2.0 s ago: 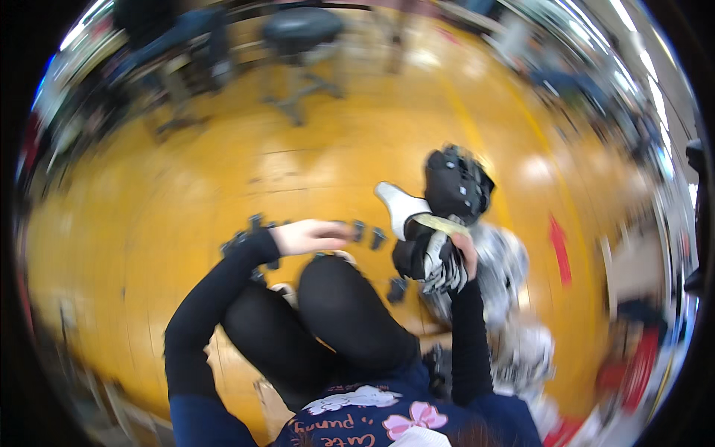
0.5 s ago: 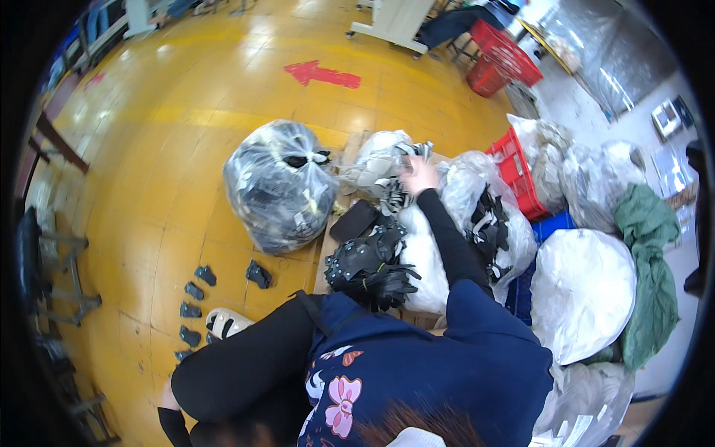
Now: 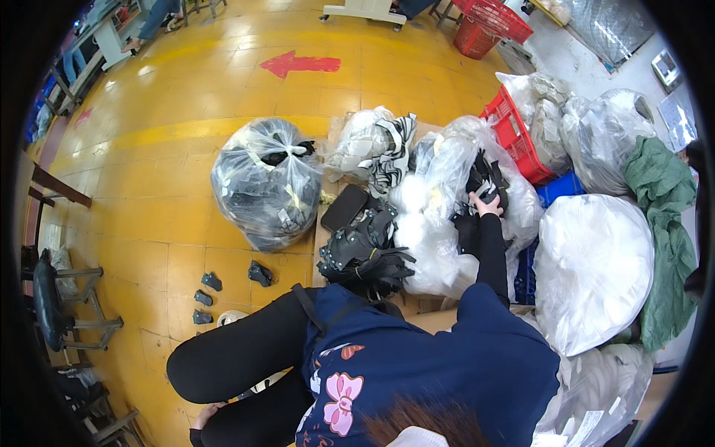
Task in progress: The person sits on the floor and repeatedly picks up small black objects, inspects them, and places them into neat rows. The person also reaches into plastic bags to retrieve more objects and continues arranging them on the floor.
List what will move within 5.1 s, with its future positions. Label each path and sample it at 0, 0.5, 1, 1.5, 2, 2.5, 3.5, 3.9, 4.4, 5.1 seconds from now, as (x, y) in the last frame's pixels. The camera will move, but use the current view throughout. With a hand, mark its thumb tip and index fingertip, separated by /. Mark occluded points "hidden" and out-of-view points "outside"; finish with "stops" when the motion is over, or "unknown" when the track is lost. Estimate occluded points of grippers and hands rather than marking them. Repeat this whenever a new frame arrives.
open clear plastic bag of black pieces: (464, 184) (462, 183) (459, 181) (462, 192) (466, 190) (466, 182) (175, 116) (146, 422) outside outside
left hand: (220, 393)/(223, 391) (217, 399)/(220, 397) (214, 401)/(219, 400) (209, 401)/(214, 401) (212, 398)/(217, 399) (215, 403)/(222, 403) (187, 395)/(189, 387) (187, 430)/(176, 443) outside (350, 430)/(362, 429)
right hand: (479, 195)/(506, 194) (481, 200)/(501, 195) (487, 184)/(500, 179) (415, 181)/(425, 185) (405, 157)/(410, 155) (504, 194)/(508, 198) (134, 87)/(145, 102) (148, 445)/(150, 434) outside (199, 390)/(198, 393)

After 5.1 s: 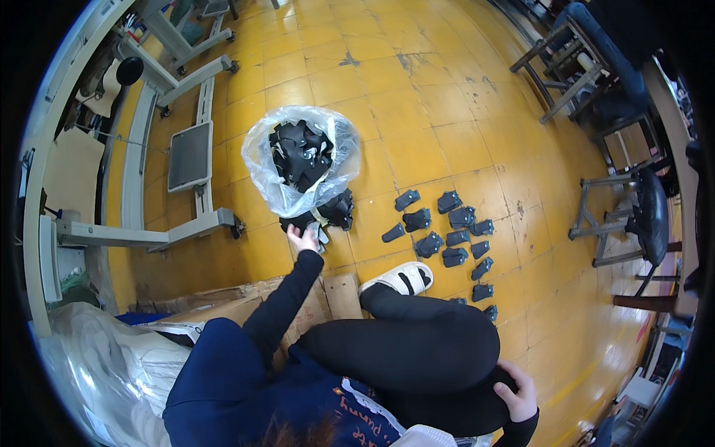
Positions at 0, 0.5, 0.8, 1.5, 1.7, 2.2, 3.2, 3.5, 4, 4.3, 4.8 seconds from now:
small stack of black fabric pieces: (438, 376) (438, 376) (438, 376) (433, 373) (447, 376) (451, 366) (460, 369) stops
small stack of black fabric pieces: hidden (458, 304) (458, 304) (458, 304) (458, 304) (458, 304) (449, 299) (453, 300) (449, 304) (442, 308) (466, 313)
left hand: (303, 226)/(289, 224) (366, 214)/(369, 206) (409, 178)/(413, 173) (450, 204)/(456, 207) (444, 212)/(446, 215) (441, 214)/(439, 217) (435, 308)/(438, 287) (438, 307)/(443, 290) (432, 310)/(439, 295) (428, 307)/(435, 297) (462, 322)/(461, 315)
right hand: (494, 388)/(497, 363) (512, 381)/(514, 373) (450, 381)/(453, 383) (427, 367)/(431, 379) (437, 368)/(443, 378) (441, 362)/(444, 366) (399, 385)/(399, 389) (398, 386)/(398, 391) (424, 380)/(423, 383) (472, 380)/(474, 381) (486, 358)/(481, 352)

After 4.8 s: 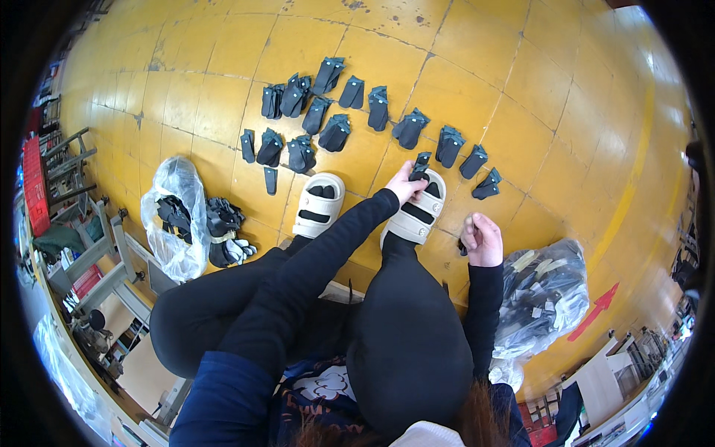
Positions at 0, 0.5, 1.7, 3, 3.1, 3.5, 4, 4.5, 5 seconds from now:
small stack of black fabric pieces: (419, 170) (440, 200) (438, 207) (413, 207) (402, 204) (374, 181) (387, 162) (391, 159) (390, 156)
left hand: (426, 182)/(422, 173) (445, 223)/(444, 214) (272, 196)/(271, 189) (278, 185)/(260, 176) (277, 184)/(261, 175) (274, 116)/(262, 108) (295, 111)/(276, 105) (286, 110)/(274, 105) (268, 107)/(252, 101)
right hand: (479, 218)/(466, 213) (443, 205)/(450, 169) (447, 214)/(449, 212) (423, 213)/(428, 205) (409, 207)/(412, 198) (383, 185)/(386, 175) (399, 168)/(400, 158) (402, 165)/(404, 152) (402, 163)/(404, 150)

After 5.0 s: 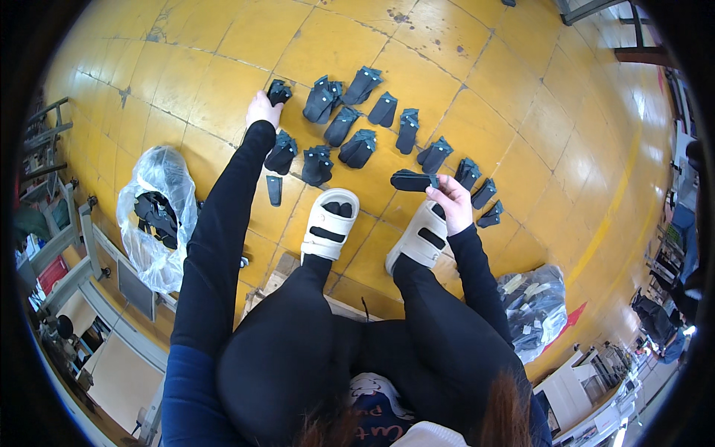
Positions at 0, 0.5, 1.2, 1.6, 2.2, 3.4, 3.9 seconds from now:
small stack of black fabric pieces: (413, 181) (391, 193) (405, 191) (397, 198) (401, 206) (404, 202) (404, 202)
small stack of black fabric pieces: (278, 93) (389, 173) (409, 183) (401, 191) (404, 204) stops
thick stack of black fabric pieces: (322, 99) (322, 99) (322, 99) (322, 99) (322, 99) (323, 94) (273, 107)
left hand: (279, 105)/(263, 95) (384, 173)/(390, 170) (406, 205)/(410, 188) (397, 183)/(407, 190) (398, 220)/(403, 199) (328, 114)/(312, 106) (280, 120)/(276, 114)
right hand: (428, 191)/(430, 178) (412, 195)/(412, 180) (416, 200)/(433, 152) (394, 237)/(382, 223) (397, 210)/(400, 189) (442, 221)/(445, 212) (478, 264)/(481, 260)

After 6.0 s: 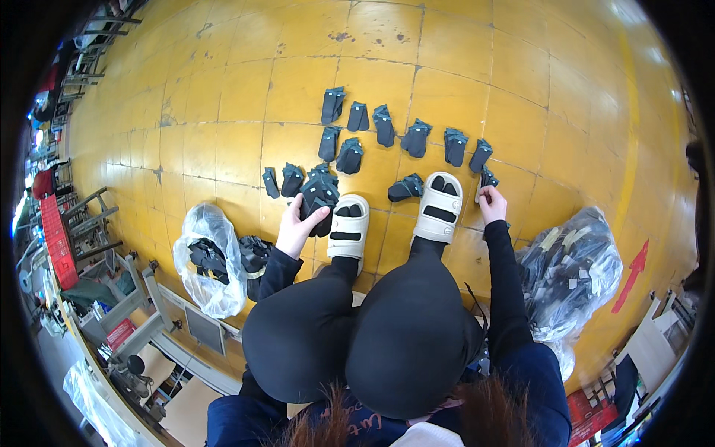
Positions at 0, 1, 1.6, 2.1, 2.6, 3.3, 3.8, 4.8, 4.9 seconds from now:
thick stack of black fabric pieces: (320, 196) (311, 220) (304, 213) (312, 216) (337, 226) (338, 226) (352, 217) (351, 204) (336, 188)
left hand: (326, 209)/(311, 193) (324, 221)/(313, 215) (316, 212)/(299, 211) (330, 225)/(312, 213) (350, 247)/(328, 207) (341, 237)/(327, 214) (347, 235)/(350, 224) (323, 188)/(355, 193) (305, 179)/(344, 179)
right hand: (482, 196)/(481, 194) (473, 224)/(475, 222) (467, 214)/(467, 209) (439, 189)/(431, 176) (350, 237)/(335, 206) (346, 233)/(349, 219) (354, 220)/(356, 216) (350, 188)/(349, 168) (383, 159)/(365, 149)

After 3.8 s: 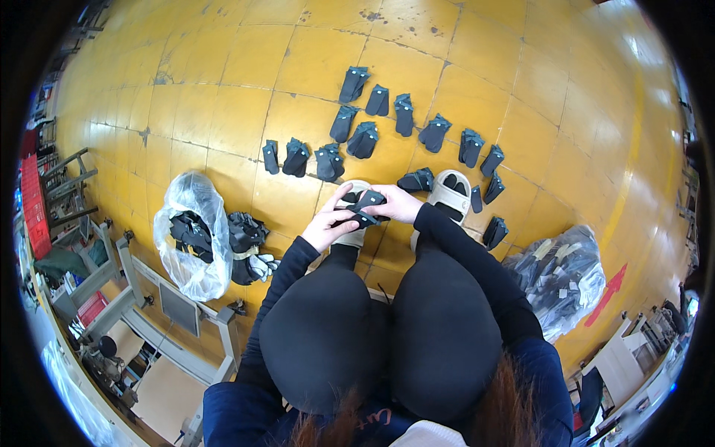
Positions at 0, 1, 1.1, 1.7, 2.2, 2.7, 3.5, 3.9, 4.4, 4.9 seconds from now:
thick stack of black fabric pieces: (364, 209) (374, 197) (356, 178) (343, 185) (369, 209) (384, 224) (512, 247) stops
thin black fabric piece: (476, 199) (476, 199) (476, 199) (476, 199) (476, 199) (476, 199) (476, 199) (475, 194) (481, 197) (497, 181)
left hand: (354, 227)/(356, 216) (343, 176)/(371, 185) (325, 163)/(364, 168) (341, 158)/(348, 161) (362, 214)/(369, 192) (322, 187)/(326, 187) (349, 397)/(338, 348) (366, 386)/(359, 330) (369, 385)/(364, 330) unknown
right hand: (363, 213)/(364, 208) (383, 181)/(383, 159) (419, 155)/(401, 142) (375, 235)/(389, 163) (365, 202)/(369, 183) (385, 224)/(391, 203) (510, 216)/(515, 210) (466, 200)/(472, 198) (475, 193)/(478, 194) (480, 178)/(505, 183)

